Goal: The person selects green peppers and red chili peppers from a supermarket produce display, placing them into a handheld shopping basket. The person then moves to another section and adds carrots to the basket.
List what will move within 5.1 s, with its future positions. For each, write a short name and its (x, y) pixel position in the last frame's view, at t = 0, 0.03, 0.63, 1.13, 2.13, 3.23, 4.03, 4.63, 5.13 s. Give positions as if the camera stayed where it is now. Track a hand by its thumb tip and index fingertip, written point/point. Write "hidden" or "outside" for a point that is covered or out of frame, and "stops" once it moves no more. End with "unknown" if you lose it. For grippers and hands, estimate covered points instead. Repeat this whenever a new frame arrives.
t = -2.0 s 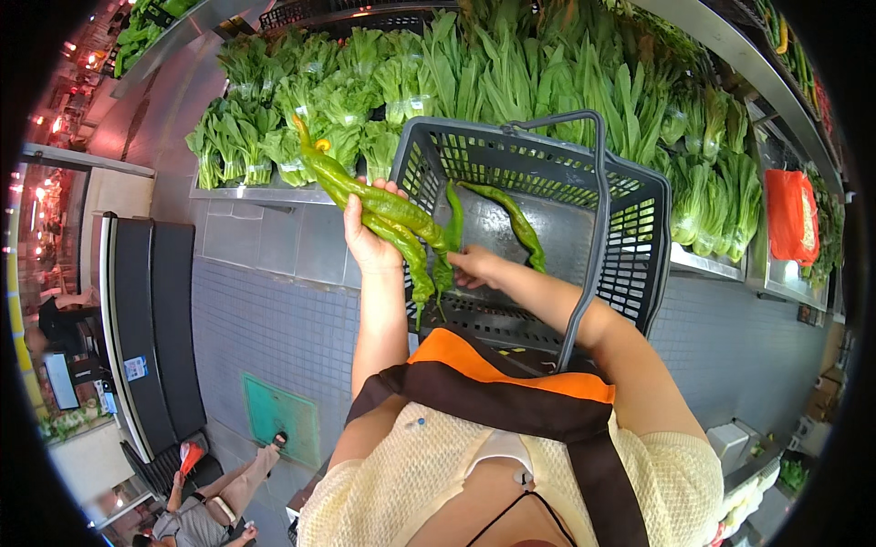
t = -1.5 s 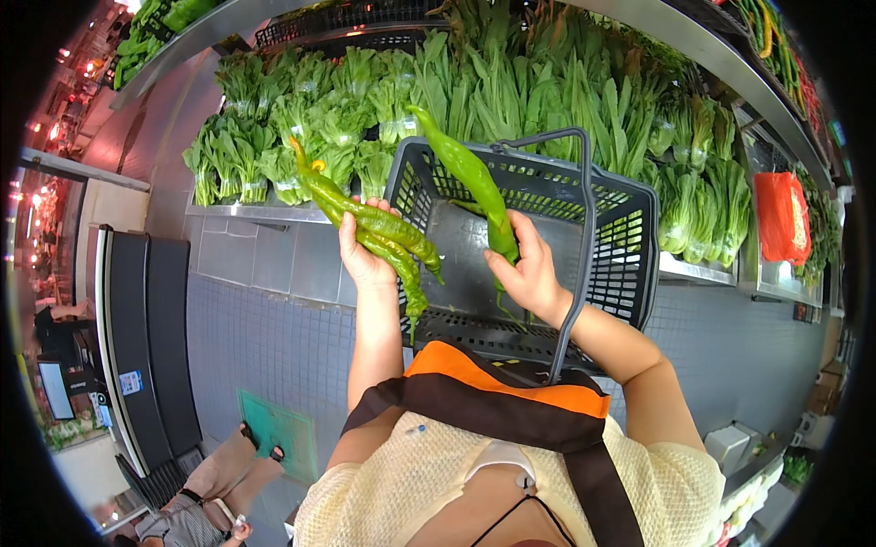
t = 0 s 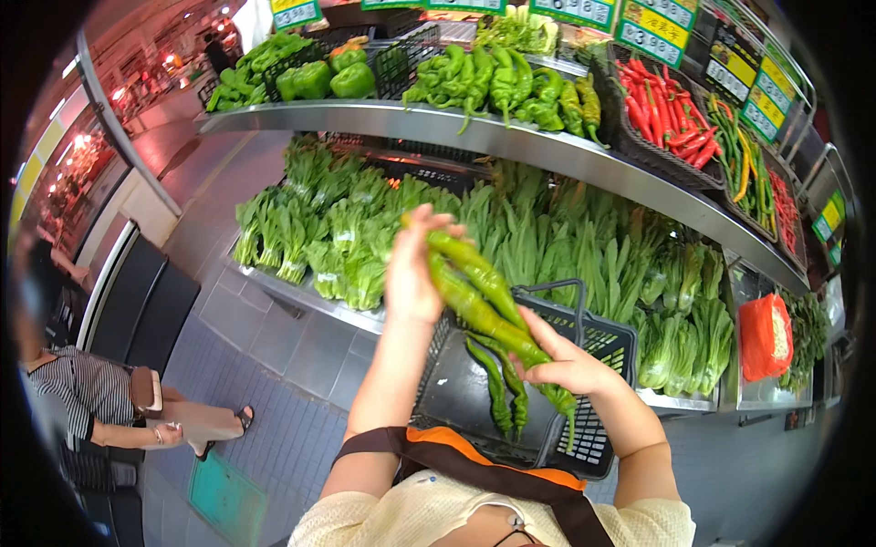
dark plastic shopping basket: (520, 383) (520, 383) (520, 383) (520, 383) (520, 383) (525, 374) (517, 379) (510, 403) (537, 459)
bunch of yellowish-green long peppers: (482, 298) (481, 304) (610, 49) (579, 71) (577, 80) (587, 91) stops
left hand: (427, 229)/(431, 212) (408, 220)/(415, 210) (445, 290)/(449, 286) (436, 290)/(441, 287) (430, 289)/(434, 286) (468, 142)/(459, 108) (449, 158)/(458, 130) (416, 357)/(421, 350) (477, 393)/(487, 384)
right hand: (530, 380)/(515, 311) (537, 381)/(518, 314) (610, 78)/(627, 70) (597, 77)/(598, 75) (582, 108)/(575, 91) (621, 378)/(618, 372) (611, 416)/(628, 404) (573, 483)/(584, 469) outside/(566, 541)

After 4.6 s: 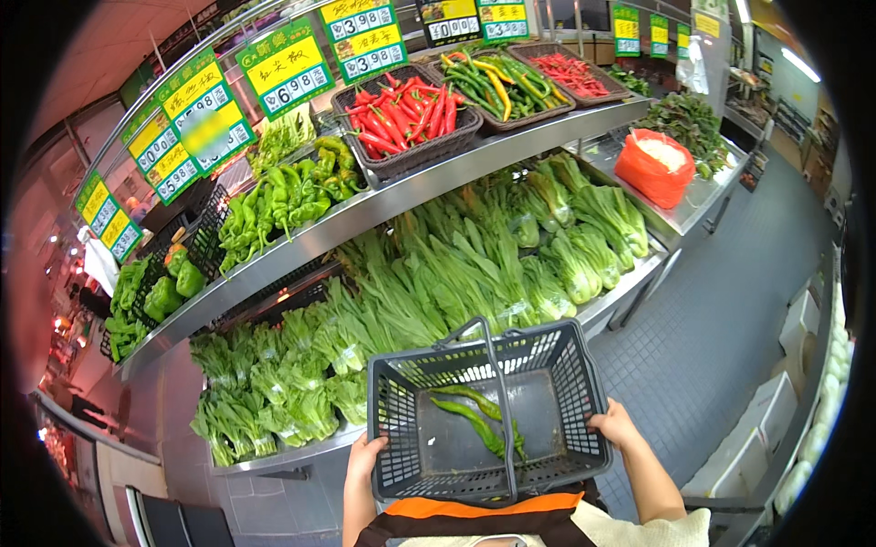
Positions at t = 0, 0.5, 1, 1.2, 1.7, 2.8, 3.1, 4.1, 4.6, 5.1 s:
dark plastic shopping basket: (486, 413) (546, 430) (670, 374) (703, 357) (753, 232) (749, 197) stops
left hand: (386, 439)/(386, 431) (448, 428)/(451, 417) (600, 314)/(598, 301) (621, 270)/(619, 259) (607, 147)/(602, 138) (649, 229)/(648, 228) (681, 226)/(678, 225) (689, 169)/(686, 164) (708, 179)/(703, 174) (690, 197)/(690, 196)
right hand: (590, 423)/(589, 405) (639, 473)/(639, 459) (720, 450)/(719, 440) (738, 431)/(730, 430) (763, 289)/(761, 288) (772, 227)/(771, 227) (770, 224)/(766, 226) stops

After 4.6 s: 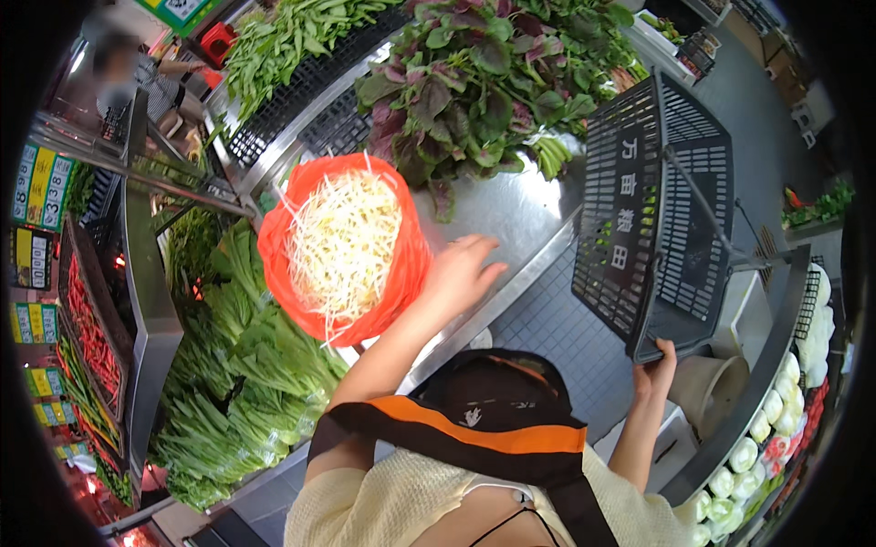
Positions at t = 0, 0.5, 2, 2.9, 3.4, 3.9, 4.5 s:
dark plastic shopping basket: (653, 219) (652, 219) (600, 223) (583, 224) (547, 243) (522, 279) (541, 246)
left hand: (495, 261)/(488, 240) (509, 201)/(511, 196) (387, 264)/(388, 227) (272, 388)/(262, 382) (109, 378)/(103, 373) (72, 317)/(67, 308) (82, 293)/(78, 274)
right hand: (660, 340)/(655, 332) (660, 343)/(648, 334) (641, 358)/(633, 349) (654, 336)/(648, 339) (597, 373)/(592, 381) (560, 414)/(546, 396) (576, 394)/(570, 386)

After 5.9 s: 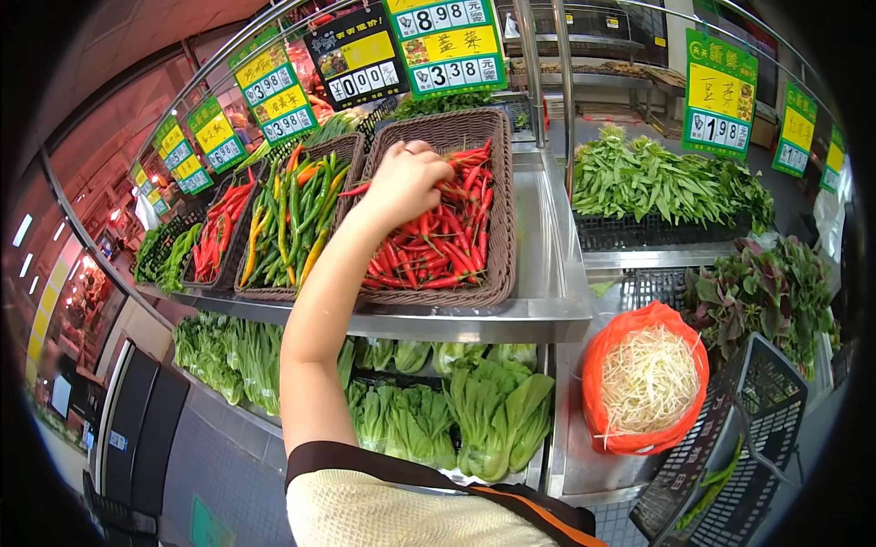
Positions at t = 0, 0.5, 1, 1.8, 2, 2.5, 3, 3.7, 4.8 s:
small red chili pepper: hidden (397, 163) (393, 132) (436, 148) (393, 118) (409, 135) (383, 120) (391, 133) hidden
left hand: (437, 193)/(453, 179) (393, 170)/(393, 155) (387, 139)/(382, 129) (434, 158)/(436, 150) (406, 113)/(404, 123) (423, 140)/(431, 130) (393, 133)/(402, 133) (396, 145)/(400, 143) (442, 274)/(482, 238)
right hand: outside outside outside outside outside (691, 546)/(681, 546) outside stops

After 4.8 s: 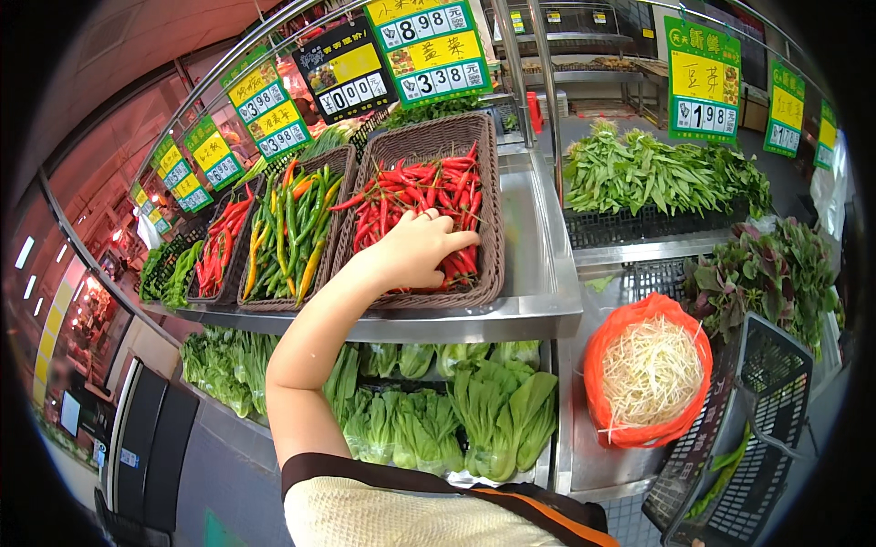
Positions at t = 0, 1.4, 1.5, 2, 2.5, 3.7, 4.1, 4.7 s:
dark plastic shopping basket: (732, 431) (732, 423) (734, 423) (734, 422) (736, 425) (735, 417) stops
small red chili pepper: hidden hidden hidden (357, 198) (381, 93) (363, 185) (362, 128) (319, 107)
left hand: (435, 277)/(472, 240) (377, 256)/(358, 256) (392, 269)/(366, 262) (402, 218)/(373, 201) (412, 123)/(388, 114) (406, 196)/(402, 181) (409, 136)/(390, 132) (362, 110)/(361, 110)
right hand: (703, 539)/(694, 546) (708, 533)/(697, 539) (710, 531)/(699, 537) (714, 528)/(702, 530) (709, 535)/(705, 538) (714, 525)/(709, 530) stops

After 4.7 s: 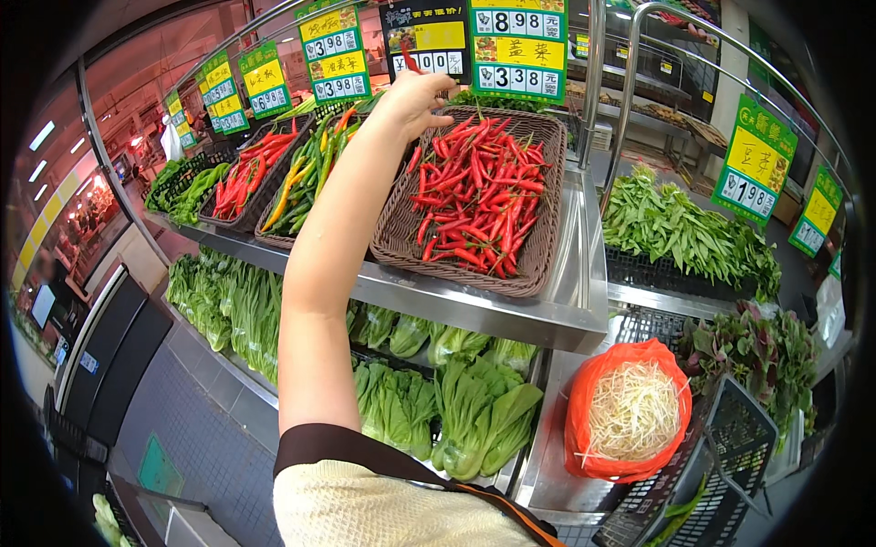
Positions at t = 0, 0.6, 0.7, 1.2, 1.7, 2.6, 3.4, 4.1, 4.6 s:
small red chili pepper: (411, 63) (435, 102) (424, 95) (420, 95) (429, 105) (451, 128) (267, 130) (362, 160) (293, 139)
left hand: (452, 80)/(450, 80) (456, 133)/(448, 126) (438, 122)/(434, 118) (430, 116)/(430, 111) (449, 215)/(437, 203) (471, 141)/(467, 142) (292, 123)/(291, 129) (356, 167)/(346, 162) (306, 143)/(302, 141)

